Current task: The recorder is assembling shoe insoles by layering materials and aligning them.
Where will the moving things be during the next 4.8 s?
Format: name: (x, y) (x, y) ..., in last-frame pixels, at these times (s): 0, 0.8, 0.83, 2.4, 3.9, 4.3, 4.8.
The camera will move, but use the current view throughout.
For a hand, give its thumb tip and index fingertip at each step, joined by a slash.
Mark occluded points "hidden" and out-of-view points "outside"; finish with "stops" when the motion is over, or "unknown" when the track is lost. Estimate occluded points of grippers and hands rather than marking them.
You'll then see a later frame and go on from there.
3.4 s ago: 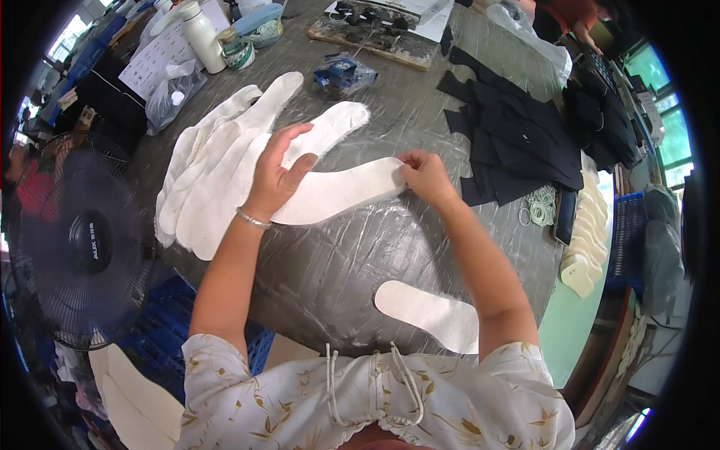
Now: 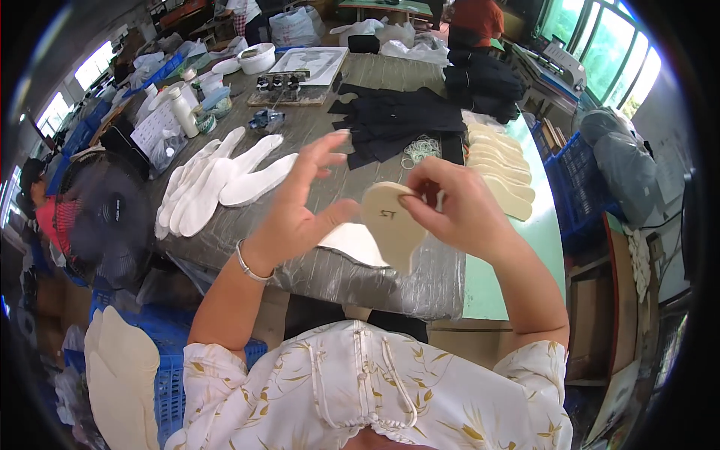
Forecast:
white fleece insole: (353, 243) (365, 253) (367, 253) (383, 224) stops
beige insole marked L5: (394, 225) (475, 193) (471, 190) (350, 255) (356, 260) (356, 261) (355, 266)
left hand: (357, 216)/(343, 145) (341, 269)/(348, 228) (344, 272)/(351, 231) (270, 243)/(270, 237) (272, 254)/(269, 242) (275, 257)/(272, 245) (281, 269)/(282, 257)
right hand: (413, 202)/(418, 189) (504, 191)/(507, 186) (504, 188)/(507, 184) (413, 271)/(411, 276) (415, 266)/(412, 270) (415, 267)/(412, 271) (420, 272)/(418, 276)

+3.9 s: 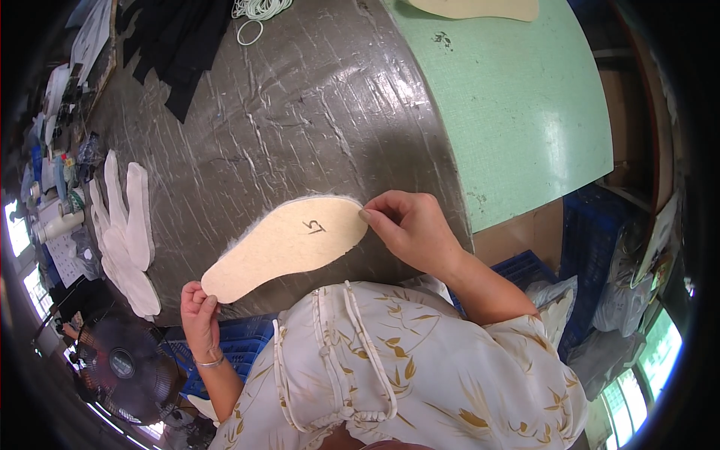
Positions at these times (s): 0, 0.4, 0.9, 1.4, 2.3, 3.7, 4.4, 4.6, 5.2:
white fleece insole: (268, 210) (268, 210) (268, 210) (268, 210) (268, 210) (261, 257) (285, 259) (315, 249) (208, 321)
beige insole marked L5: (287, 242) (289, 242) (293, 249) (295, 249) (303, 245) (283, 248) (301, 247) (326, 236) (230, 292)
left hand: (212, 297)/(200, 284) (217, 296)/(205, 283) (232, 301)/(222, 284) (239, 292)/(230, 278) (247, 283)/(234, 271) (235, 270)/(192, 245) (312, 269)/(285, 235) (318, 254)/(314, 243) (222, 296)/(194, 280)
right hand: (369, 215)/(370, 213) (372, 210)/(372, 209) (385, 208)/(386, 211) (397, 203)/(398, 207) unknown

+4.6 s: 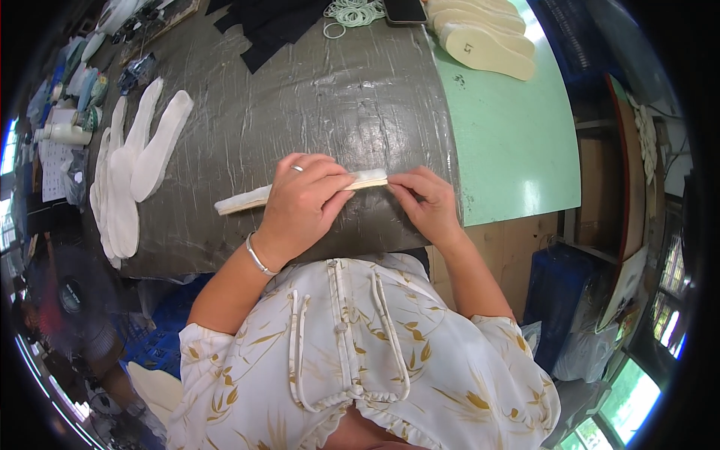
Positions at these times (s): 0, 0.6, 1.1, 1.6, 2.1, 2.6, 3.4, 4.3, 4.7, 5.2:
white fleece insole: (358, 177) (302, 141) (251, 115) (275, 153) (265, 190) (285, 212) (316, 195) (323, 195) stops
beige insole marked L5: (356, 186) (300, 163) (239, 138) (264, 163) (249, 191) (275, 206) (315, 175) (324, 179) (326, 184) (326, 185)
left hand: (348, 195)/(350, 182) (281, 173)/(268, 146) (182, 137)/(180, 112) (210, 140)/(219, 117) (278, 112)/(307, 96) (318, 145)/(343, 139) (311, 200)/(309, 167) (316, 204)/(316, 168) (316, 207)/(318, 173) (312, 204)/(321, 183)
right hand: (392, 187)/(392, 179) (340, 167)/(340, 146) (273, 161)/(276, 98) (282, 182)/(282, 128) (298, 108)/(280, 92) (344, 146)/(324, 137) (352, 183)/(350, 165) (344, 189)/(348, 180) (346, 193)/(344, 186) (346, 184)/(346, 178)

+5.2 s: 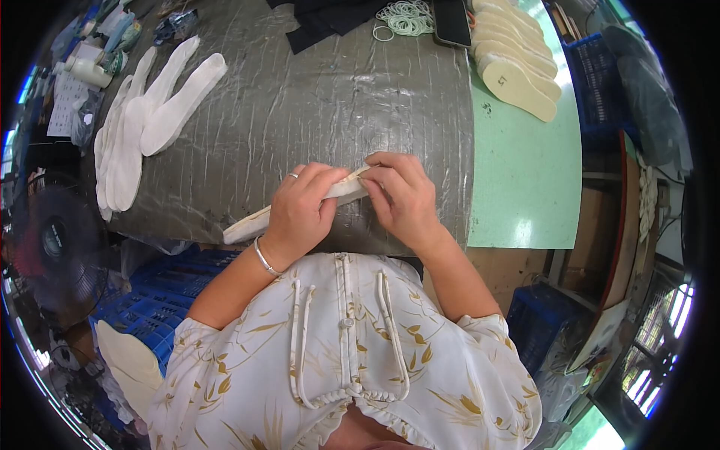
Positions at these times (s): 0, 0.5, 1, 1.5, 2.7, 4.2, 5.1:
white fleece insole: (343, 191) (335, 197) (324, 196) (335, 195) (286, 206) (293, 169) (309, 166)
beige insole marked L5: (349, 177) (339, 185) (322, 181) (334, 183) (282, 199) (292, 160) (306, 157)
left hand: (329, 193)/(344, 173) (321, 198)/(340, 184) (287, 210)/(273, 171) (298, 203)/(300, 184) (263, 207)/(263, 180) (277, 175)/(286, 155) (268, 171)/(267, 164)
right hand: (368, 179)/(370, 174) (377, 193)/(379, 160) (406, 178)/(401, 172) (418, 183)/(414, 177) (306, 202)/(297, 197) (320, 163)/(316, 145) (374, 151)/(371, 142)

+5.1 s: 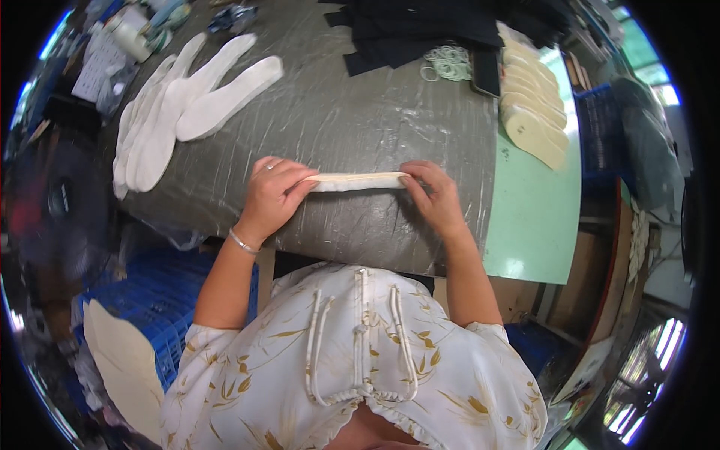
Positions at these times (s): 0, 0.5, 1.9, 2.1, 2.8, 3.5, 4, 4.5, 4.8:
white fleece insole: (349, 184) (444, 213) hidden hidden hidden hidden hidden hidden hidden
beige insole marked L5: (349, 175) (440, 185) (522, 146) stops
left hand: (312, 183)/(312, 176) (428, 208)/(442, 197) (551, 296)/(580, 199) (462, 324)/(495, 213) outside outside/(389, 424) outside/(331, 429) (228, 225)/(229, 213) (173, 178)/(167, 171)
right hand: (406, 179)/(403, 171) (451, 173)/(440, 159) (510, 193)/(526, 177) (512, 196)/(532, 179) (561, 431)/(555, 444) (442, 292)/(477, 261) (428, 362)/(416, 307) outside outside

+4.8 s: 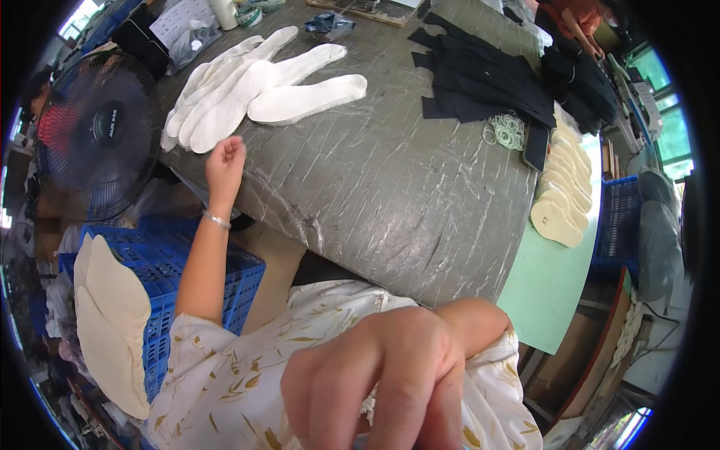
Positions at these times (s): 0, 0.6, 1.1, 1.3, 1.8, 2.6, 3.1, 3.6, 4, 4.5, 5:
white fleece insole: (307, 99) (309, 99) (323, 105) (330, 111) (370, 197) (431, 246) stops
beige insole marked L5: (107, 351) (107, 351) (107, 351) (107, 351) (107, 351) (107, 351) (106, 344) (30, 317) hidden (565, 282) (509, 233)
left hand: (241, 146)/(237, 138) (265, 111)/(261, 97) (283, 126)/(275, 122) (304, 138)/(303, 138) (404, 234)/(411, 237) (173, 285)/(160, 282) (132, 354)/(126, 352) unknown
right hand: (484, 448)/outside (411, 249)/(408, 244) (403, 238)/(399, 232) (393, 224)/(391, 218) (443, 230)/(430, 236) (525, 257)/(528, 267) (518, 198)/(515, 196) (512, 208)/(514, 201) (456, 161)/(457, 124) (580, 200)/(592, 156) (580, 258)/(586, 234)

